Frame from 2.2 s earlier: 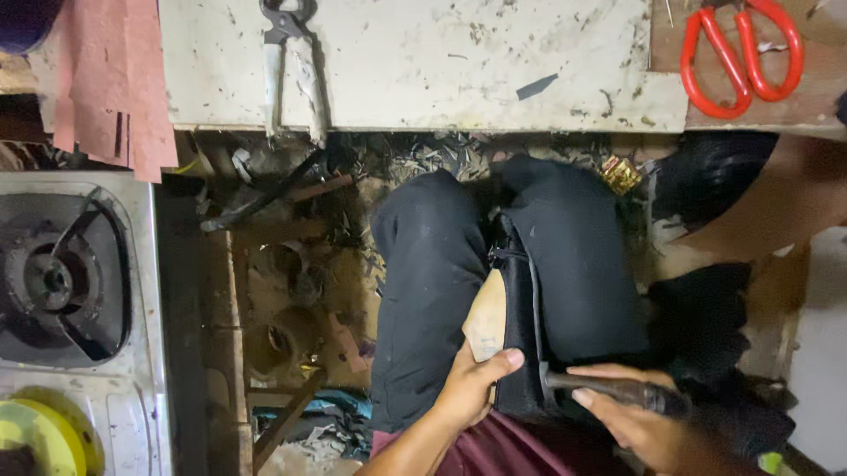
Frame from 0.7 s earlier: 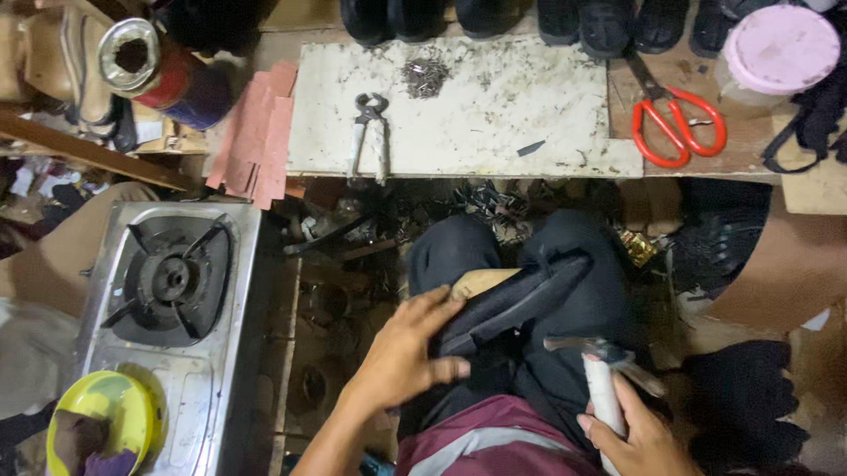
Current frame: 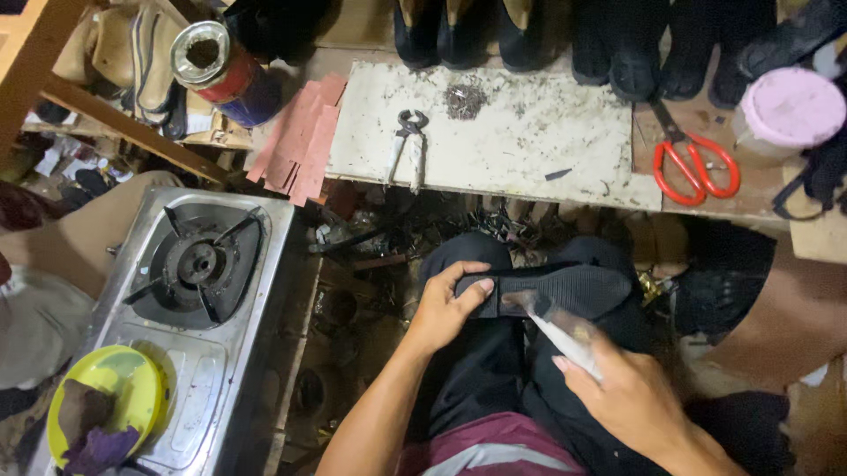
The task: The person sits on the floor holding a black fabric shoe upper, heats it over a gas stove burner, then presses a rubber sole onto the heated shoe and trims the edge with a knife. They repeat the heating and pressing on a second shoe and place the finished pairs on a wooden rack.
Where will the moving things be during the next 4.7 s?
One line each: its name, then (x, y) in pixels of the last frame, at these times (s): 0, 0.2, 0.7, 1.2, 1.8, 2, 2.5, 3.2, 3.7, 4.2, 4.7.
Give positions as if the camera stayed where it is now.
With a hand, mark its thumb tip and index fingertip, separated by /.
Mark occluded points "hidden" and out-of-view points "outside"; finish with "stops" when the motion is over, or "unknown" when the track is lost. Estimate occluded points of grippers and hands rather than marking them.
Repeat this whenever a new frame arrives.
hammer with white handle: (562, 336) (746, 459) (689, 382) (778, 446) (637, 356) (827, 448) (659, 281) (602, 309) (547, 336) (541, 310) (581, 324)
black shoe on wooden last, with ribbed sole: (543, 292) (545, 297) (540, 298) (550, 288) (553, 301) (549, 303) (533, 267) (530, 269) (540, 281) (542, 289) (537, 295)
left hand: (486, 286)/(486, 272) (486, 285)/(487, 273) (493, 290)/(488, 273) (526, 320)/(531, 256) (515, 320)/(531, 259) (515, 328)/(529, 266) (498, 301)/(480, 233) (495, 299)/(477, 248) (494, 312)/(472, 256) (499, 331)/(473, 274) (491, 335)/(474, 267)
right hand: (567, 381)/(579, 350) (658, 467)/(639, 412) (638, 418)/(633, 396) (686, 422)/(674, 389) (637, 393)/(645, 390) (708, 403)/(677, 397) (619, 308)/(636, 295) (574, 298)/(588, 281) (551, 370)/(552, 336) (554, 350)/(561, 334) (590, 370)/(600, 339)

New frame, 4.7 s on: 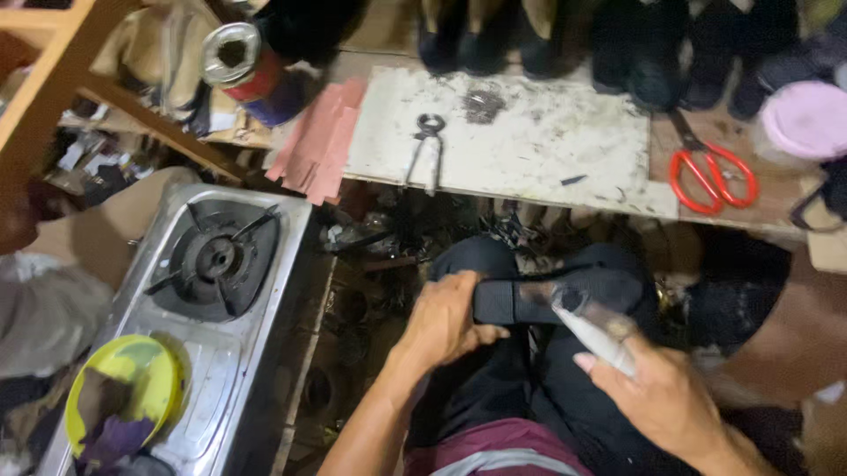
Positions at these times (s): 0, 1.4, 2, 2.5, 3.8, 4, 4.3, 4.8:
hammer with white handle: (589, 331) (672, 203) (640, 193) stops
black shoe on wooden last, with ribbed sole: (545, 300) (555, 351) (542, 356) (564, 379) (552, 430) (557, 427) (542, 411) (525, 401)
left hand: (499, 338)/(483, 270) (564, 393)/(550, 309) (531, 361)/(537, 319) (510, 332)/(514, 297) (540, 361)/(557, 341) (544, 354)/(562, 338) (507, 312)/(532, 312) (487, 294)/(518, 297)
right hand: (597, 377)/(608, 346) (670, 237)/(695, 196) (619, 282)/(638, 234) (565, 439)/(586, 392) (576, 371)/(566, 366) (582, 363)/(576, 365) (567, 358)/(555, 346) (567, 445)/(553, 403)

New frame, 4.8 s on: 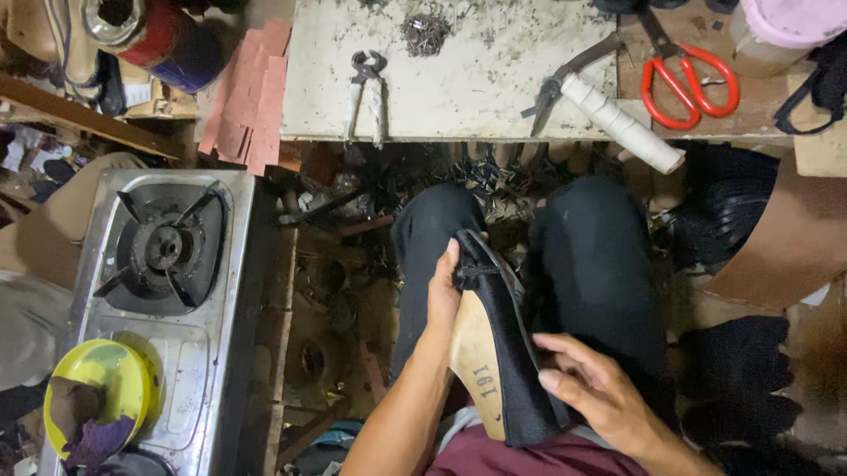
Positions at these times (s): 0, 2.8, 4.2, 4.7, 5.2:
black shoe on wooden last, with ribbed sole: (500, 344) outside stops
left hand: (453, 241)/(487, 240) (463, 213)/(463, 189) (481, 219)/(479, 207) outside outside

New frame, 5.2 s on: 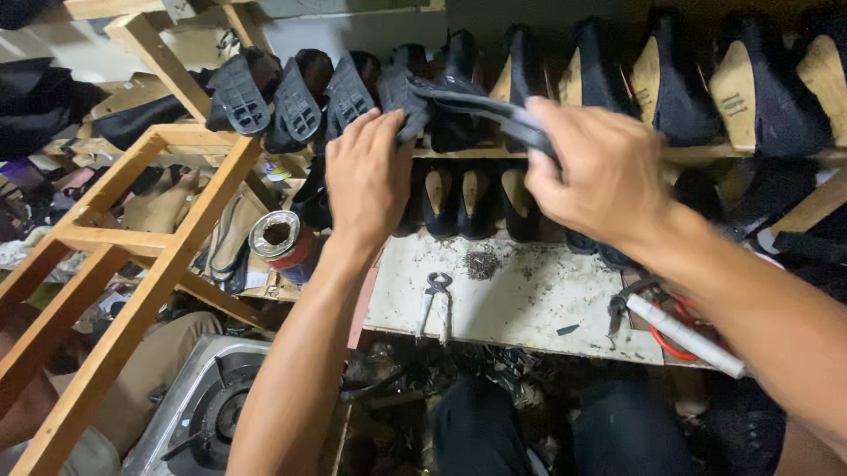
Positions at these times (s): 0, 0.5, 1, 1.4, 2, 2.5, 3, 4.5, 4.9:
single black rubber sole: (401, 103) (485, 305) (526, 304) stops
two stacked black rubber soles: (490, 116) (614, 281) (568, 293) stops
three stacked black rubber soles: (296, 99) (296, 99) (296, 99) (296, 99) (293, 99) (292, 95) (300, 89) (437, 302) (440, 309)
left hand: (406, 151)/(399, 112) (465, 273)/(464, 255) (518, 385)/(536, 352) (490, 341)/(492, 291) (270, 130)/(270, 73) (279, 144)/(283, 85) (299, 141)/(308, 84) (461, 382)/(471, 331) (440, 292)/(433, 243)
right hand: (541, 151)/(536, 117) (635, 259)/(644, 218) (570, 371)/(565, 344) (586, 409)/(584, 381) (584, 423)/(570, 406) (581, 427)/(566, 419) (570, 432)/(565, 418) (591, 457)/(587, 435) (580, 444)/(574, 424)

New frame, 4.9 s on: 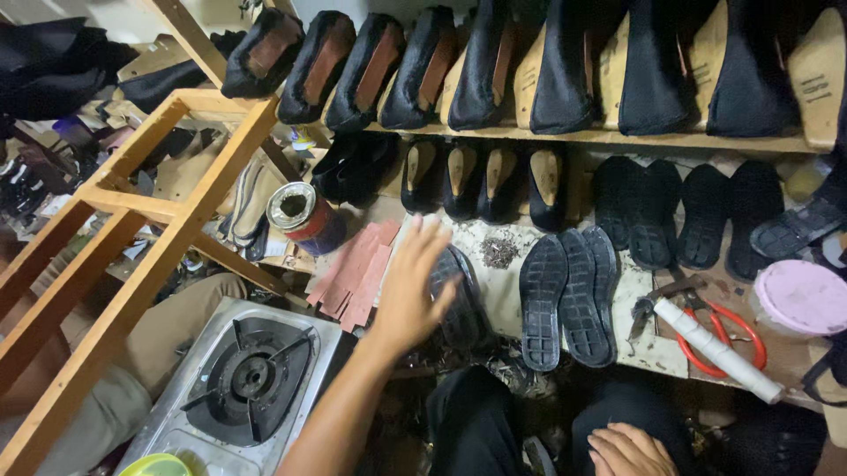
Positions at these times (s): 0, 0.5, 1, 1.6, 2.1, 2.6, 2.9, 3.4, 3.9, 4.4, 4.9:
black shoe upper on last, with pink strip: (480, 66) (489, 52) (431, 114) (577, 462) outside outside outside outside outside outside outside
single black rubber sole: (541, 301) (541, 301) (541, 301) (541, 301) (541, 301) (558, 291) (637, 387) outside outside outside outside
left hand: (451, 282)/(446, 230) (493, 131)/(499, 64) (411, 200)/(376, 164) outside/(498, 448) (535, 473)/(535, 455) (523, 469)/(516, 449) (528, 470)/(522, 433) outside outside outside outside
right hand: (589, 450)/(585, 428) (573, 438)/(573, 421) (578, 446)/(578, 425) (570, 470)/(574, 412) (556, 398)/(570, 375) (553, 291)/(558, 273) (660, 397)/(649, 360) outside outside outside outside

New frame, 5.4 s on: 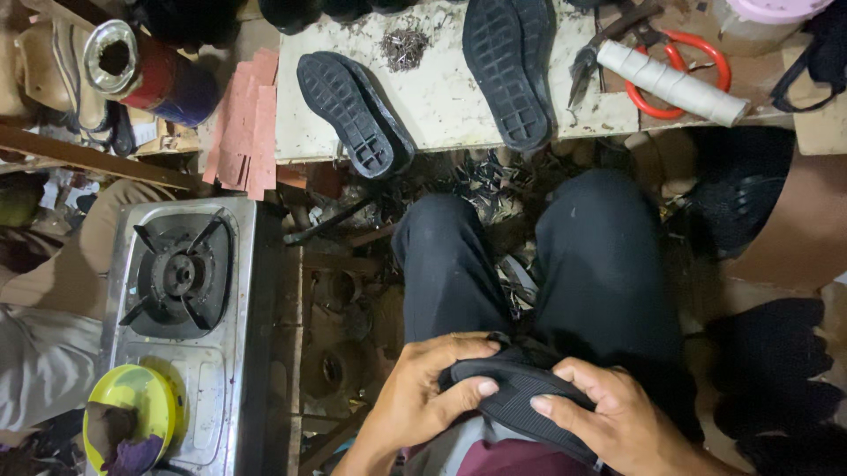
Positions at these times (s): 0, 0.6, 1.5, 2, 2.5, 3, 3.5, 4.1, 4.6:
black shoe upper on last, with pink strip: (527, 383) (508, 387) (528, 401) (534, 307) (540, 301) (541, 305) (544, 314) (523, 323) (498, 364)
single black rubber sole: (523, 402) (495, 418) (514, 433) (545, 346) (540, 331) (538, 322) (541, 322) (524, 353) (502, 389)
left hand: (485, 381)/(486, 354) (454, 402)/(452, 380) (476, 412)/(474, 388) (476, 368)/(471, 336) (517, 329)/(507, 292) (528, 292)/(516, 275) (534, 299)/(534, 243) (518, 336)/(501, 297) (505, 396)/(491, 327)
right hand: (539, 404)/(540, 390) (516, 415)/(527, 413) (543, 440)/(565, 440) (599, 345)/(593, 281) (568, 308)/(566, 277) (559, 308)/(562, 275) (564, 316)/(570, 285) (539, 348)/(554, 318) (523, 390)/(522, 372)

